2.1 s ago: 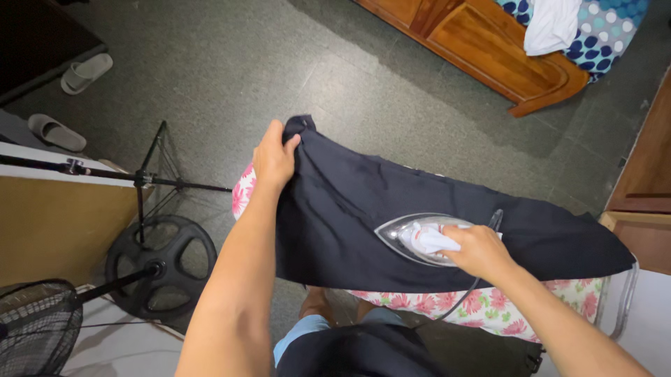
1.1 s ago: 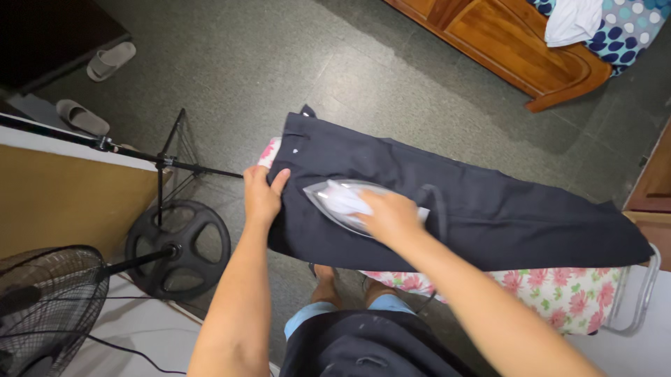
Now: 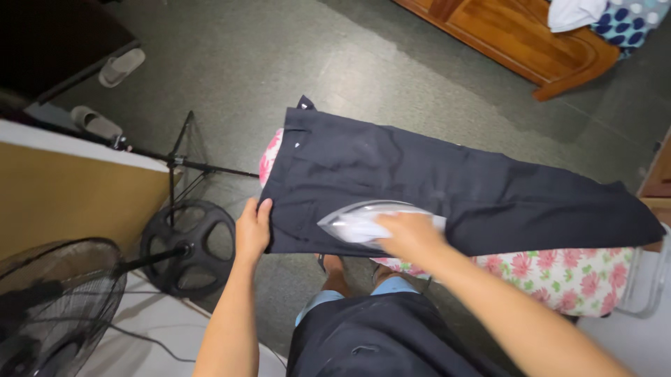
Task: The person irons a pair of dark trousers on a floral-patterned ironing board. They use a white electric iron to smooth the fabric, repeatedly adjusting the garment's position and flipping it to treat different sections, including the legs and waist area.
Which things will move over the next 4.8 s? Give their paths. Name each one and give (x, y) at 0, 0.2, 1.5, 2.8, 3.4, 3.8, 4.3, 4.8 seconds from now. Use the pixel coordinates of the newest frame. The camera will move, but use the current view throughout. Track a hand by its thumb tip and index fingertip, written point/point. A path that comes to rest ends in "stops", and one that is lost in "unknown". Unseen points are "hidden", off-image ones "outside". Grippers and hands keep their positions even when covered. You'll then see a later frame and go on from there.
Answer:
white electric iron: (372, 225) (391, 224) (409, 207) (411, 198) (436, 232) (541, 242) (595, 255) (483, 214)
dark trousers: (435, 191) (432, 193) (429, 195) (429, 195) (429, 195) (429, 195) (392, 201) (399, 193)
left hand: (269, 199)/(264, 206) (265, 198)/(258, 208) (333, 178)/(322, 151) (348, 193)/(340, 170) (356, 213)/(349, 187) (342, 224)/(311, 216) (275, 222)/(260, 226) (336, 223)/(286, 227)
right hand: (381, 239)/(378, 222) (397, 236)/(397, 220) (408, 210)/(423, 204) (412, 203)/(423, 195) (445, 249)/(439, 231) (548, 253)/(555, 239) (600, 261)/(620, 260) (489, 232)/(489, 209)

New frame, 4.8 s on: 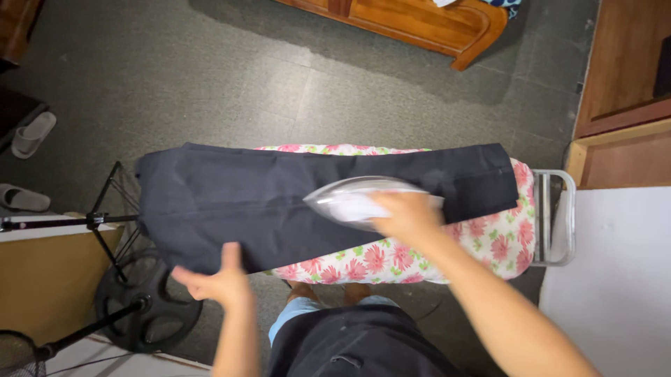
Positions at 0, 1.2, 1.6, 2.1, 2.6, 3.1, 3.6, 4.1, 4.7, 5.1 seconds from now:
white electric iron: (365, 203) (386, 188) (358, 191) (377, 195) (413, 202) (424, 193) (469, 185) (562, 225) (552, 219) (552, 219)
left hand: (231, 246)/(178, 264) (304, 243)/(269, 218) (301, 245)/(265, 220) (301, 244)/(264, 218) (313, 247)/(302, 219) (331, 253)/(328, 227) (334, 253)/(331, 227) (333, 256)/(334, 226) (329, 255)/(337, 230) (263, 182)/(270, 154)
right hand: (374, 219)/(370, 196) (385, 188)/(396, 179) (360, 195)/(370, 178) (381, 201)/(386, 189) (421, 212)/(421, 192) (422, 193)/(438, 199) (464, 176)/(480, 185) (562, 212)/(572, 220) (478, 163)/(489, 142) (473, 178)/(477, 160)

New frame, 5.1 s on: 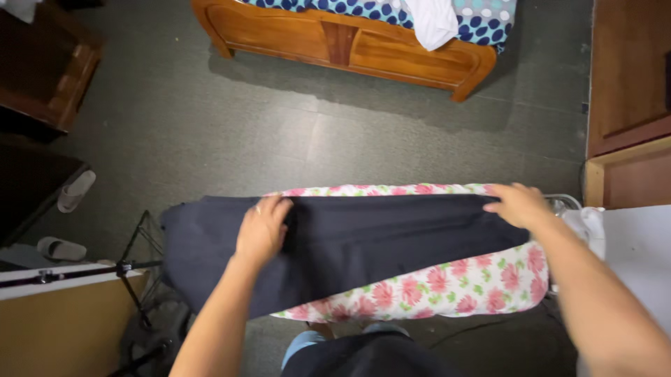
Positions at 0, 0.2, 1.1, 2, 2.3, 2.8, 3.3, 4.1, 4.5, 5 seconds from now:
white electric iron: (582, 232) (582, 232) (582, 232) (582, 232) (582, 232) (582, 232) (582, 232) (593, 264) (536, 238) (530, 263)
dark trousers: (325, 246) (313, 251) (307, 173) (322, 235) (318, 234) (321, 234) (321, 238) (308, 248) stops
left hand: (283, 229)/(287, 204) (249, 224)/(248, 201) (86, 235)/(85, 218) (199, 273)/(196, 261) (209, 260)/(205, 252) (344, 204)/(342, 187) (361, 209)/(354, 198) (397, 272)/(390, 238) (402, 284)/(393, 243) (403, 283)/(393, 241)
right hand: (486, 207)/(489, 188) (527, 220)/(531, 208) (597, 218)/(592, 204) (519, 259)/(532, 260) (522, 251)/(536, 255) (516, 245)/(521, 244) (506, 234)/(514, 240) (581, 264)/(584, 260) (532, 223)/(536, 239) (527, 252)/(531, 257)

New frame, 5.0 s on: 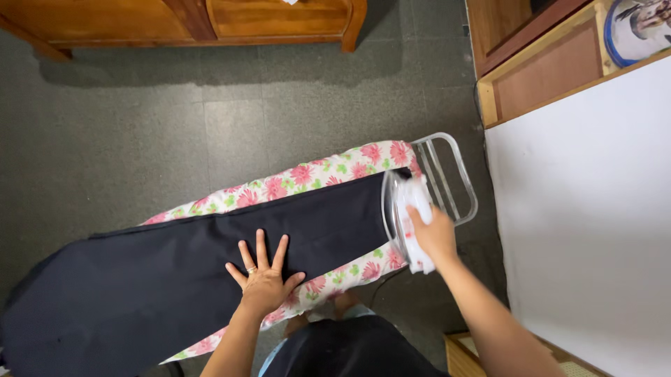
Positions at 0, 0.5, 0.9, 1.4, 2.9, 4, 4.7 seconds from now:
white electric iron: (410, 220) (385, 204) (352, 222) (353, 210) (322, 238) (325, 228) (455, 187)
left hand: (303, 276)/(283, 236) (300, 270)/(280, 235) (284, 284)/(272, 258) (302, 291)/(272, 256) (241, 291)/(203, 275) (245, 291)/(209, 269) (247, 288)/(209, 267)
right hand: (408, 208)/(416, 209) (390, 219)/(397, 205) (358, 222)/(359, 201) (351, 210)/(360, 199) (324, 240)/(331, 225) (324, 228)/(331, 215) (445, 175)/(457, 179)

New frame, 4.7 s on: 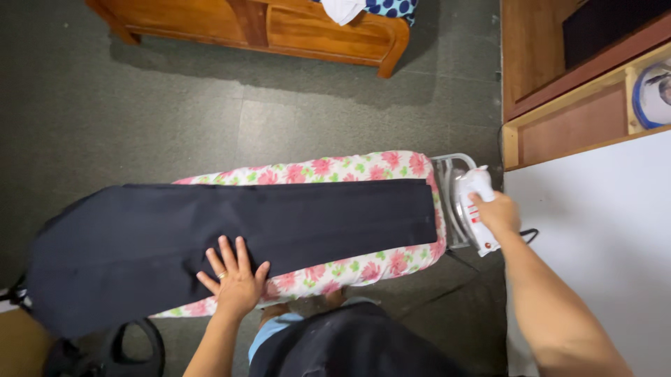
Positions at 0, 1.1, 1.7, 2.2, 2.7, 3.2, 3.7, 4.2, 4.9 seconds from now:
white electric iron: (476, 208) (457, 221) (510, 235) (332, 216) (320, 213) (322, 200) (336, 224) (303, 237) (287, 209)
dark trousers: (220, 236) (271, 220) (259, 222) stops
left hand: (268, 264)/(238, 238) (286, 260)/(276, 233) (255, 266)/(240, 243) (241, 277)/(210, 252) (238, 278)/(209, 252) stops
right hand: (468, 195)/(478, 202) (469, 150)/(488, 142) (520, 219)/(529, 217) (351, 211)/(355, 200) (345, 197)/(351, 190) (338, 195)/(353, 189) (369, 225)/(357, 217) (330, 237)/(321, 228) (307, 204)/(319, 196)

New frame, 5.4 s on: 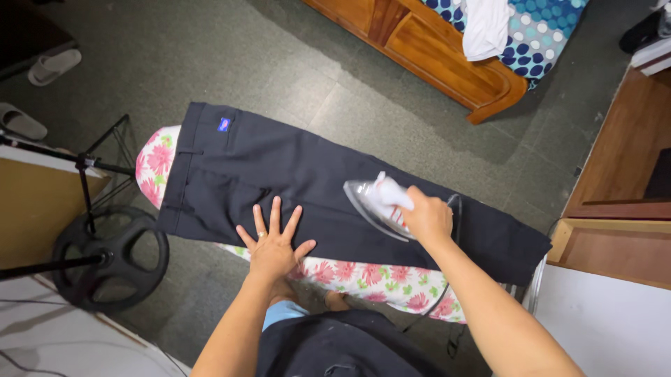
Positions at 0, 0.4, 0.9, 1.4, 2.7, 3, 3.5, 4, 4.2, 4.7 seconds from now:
white electric iron: (386, 205) (397, 223) (361, 233) (320, 243) (232, 220) (218, 210) (249, 195) (254, 195) (235, 186) (278, 182)
dark trousers: (335, 201) (335, 201) (335, 201) (349, 206) (355, 205) (357, 207) (356, 210) (356, 212) (355, 207) (352, 214)
left hand: (315, 245)/(298, 207) (294, 231)/(279, 200) (205, 225)/(168, 203) (199, 220)/(188, 214) (181, 208)/(178, 204) (186, 207)/(184, 208) (189, 179)/(179, 185) (188, 179)/(182, 190) (185, 181)/(180, 189) (194, 166)/(176, 174)
right hand: (400, 197)/(412, 194) (399, 224)/(412, 218) (357, 241)/(371, 223) (310, 257)/(328, 240) (219, 230)/(241, 210) (207, 217)/(235, 208) (245, 198)/(268, 195) (246, 194)/(272, 189) (225, 184)/(253, 180) (273, 177)/(294, 175)

